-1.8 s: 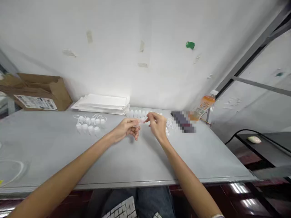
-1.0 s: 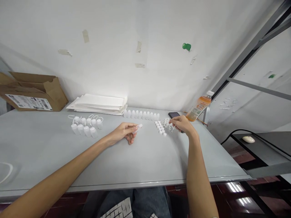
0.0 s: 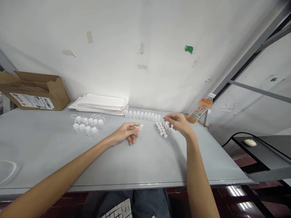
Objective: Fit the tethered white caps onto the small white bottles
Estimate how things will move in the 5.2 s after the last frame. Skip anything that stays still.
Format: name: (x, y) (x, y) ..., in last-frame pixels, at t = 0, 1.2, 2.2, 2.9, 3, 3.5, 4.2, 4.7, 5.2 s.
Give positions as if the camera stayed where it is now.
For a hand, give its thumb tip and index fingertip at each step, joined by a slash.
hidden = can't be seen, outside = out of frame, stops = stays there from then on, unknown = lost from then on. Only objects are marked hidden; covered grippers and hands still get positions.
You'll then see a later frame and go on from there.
small white bottle: (101, 124) (101, 124) (101, 124) (101, 124) (101, 124) (104, 123) (134, 130) stops
small white cap: (100, 121) (100, 121) (100, 121) (100, 121) (100, 121) (104, 119) (124, 126) (137, 130) (135, 129)
left hand: (141, 130)/(142, 127) (142, 130)/(140, 131) (141, 129)/(141, 133) (102, 107)/(102, 109) (100, 109)/(99, 112) (104, 113)/(102, 116) (137, 130)/(138, 130) (139, 132)/(138, 127) (138, 131)/(135, 128)
right hand: (165, 118)/(164, 121) (171, 114)/(170, 113) (163, 118)/(162, 114) (166, 115)/(165, 113) (166, 115)/(164, 114) (168, 113)/(165, 114) (144, 117)/(142, 124) (142, 121)/(142, 127) (139, 127)/(137, 129)

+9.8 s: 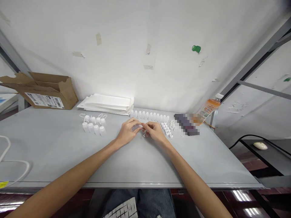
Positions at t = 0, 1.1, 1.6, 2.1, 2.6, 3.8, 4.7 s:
small white cap: hidden (146, 125) hidden hidden hidden (169, 137) (169, 136)
thin white tether loop: (145, 133) (148, 130) (145, 129) (147, 129) (149, 128) (149, 124) (151, 125)
left hand: (141, 127)/(143, 125) (145, 127)/(143, 125) (142, 120)/(142, 124) (144, 123)/(140, 130) stops
right hand: (142, 123)/(143, 130) (144, 125)/(145, 126) (144, 125)/(144, 126) (146, 123)/(146, 125) (147, 122)/(148, 125) (170, 139)/(170, 139) (170, 135)/(171, 136)

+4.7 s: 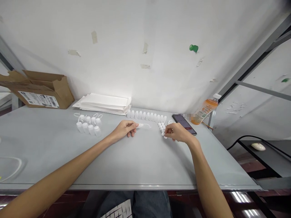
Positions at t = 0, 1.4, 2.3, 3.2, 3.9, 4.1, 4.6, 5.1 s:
thin white tether loop: (147, 125) (147, 127) (147, 127) (147, 127) (147, 127) (148, 127) (146, 126) (141, 123)
left hand: (139, 124)/(137, 130) (140, 126)/(138, 131) (140, 126)/(138, 131) (140, 126)/(138, 131) (140, 126)/(138, 132) (140, 126)/(137, 132) (140, 125)/(140, 127) (139, 124)/(140, 123)
right hand: (167, 135)/(168, 137) (166, 130)/(168, 133) (165, 125)/(172, 136) (162, 125)/(171, 135) (162, 124)/(169, 133) (164, 123)/(171, 132) (148, 118)/(148, 122) (140, 123)/(139, 125)

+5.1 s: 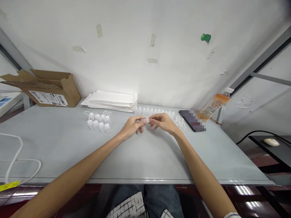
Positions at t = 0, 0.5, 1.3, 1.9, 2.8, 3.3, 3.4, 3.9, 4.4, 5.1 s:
small white bottle: (144, 121) (147, 121) (149, 120) (152, 123) (149, 123) (149, 123) (149, 123) (151, 125) (150, 122) (147, 121)
thin white tether loop: (150, 120) (152, 119) (155, 120) (160, 122) (183, 113) (183, 126) (184, 127) (184, 128) hidden hidden
left hand: (148, 121)/(148, 120) (148, 120)/(146, 123) (148, 120)/(145, 124) (150, 122)/(148, 127) (148, 121)/(146, 126) (148, 121)/(147, 126) (148, 122)/(148, 126) (149, 123)/(147, 128) (148, 120)/(147, 127) (150, 124)/(148, 125)
right hand: (149, 120)/(148, 122) (153, 121)/(151, 120) (158, 119)/(156, 119) (163, 121)/(162, 120) (183, 114)/(182, 112) (181, 124)/(182, 125) (182, 126)/(182, 126) (180, 126)/(185, 128) (178, 112)/(182, 119) (148, 120)/(147, 121)

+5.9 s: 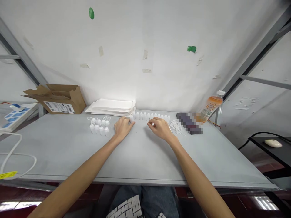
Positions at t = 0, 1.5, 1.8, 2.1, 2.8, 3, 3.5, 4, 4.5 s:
small white bottle with tethered cap: (107, 131) (107, 131) (107, 131) (109, 131) (113, 132) (114, 132) (142, 125) (144, 123) (146, 126)
left hand: (134, 121)/(131, 123) (131, 122)/(131, 125) (132, 124)/(132, 127) (131, 120)/(132, 123) (103, 127)/(107, 130) (111, 125)/(113, 127) (141, 119)/(141, 121) (145, 123)/(145, 122) (147, 126)/(146, 126)
right hand: (150, 124)/(149, 126) (151, 126)/(151, 130) (152, 126)/(151, 131) (151, 127)/(151, 131) (150, 128)/(150, 131) (150, 128)/(150, 132) (141, 126)/(142, 130) (143, 125)/(150, 131) (144, 130)/(148, 133)

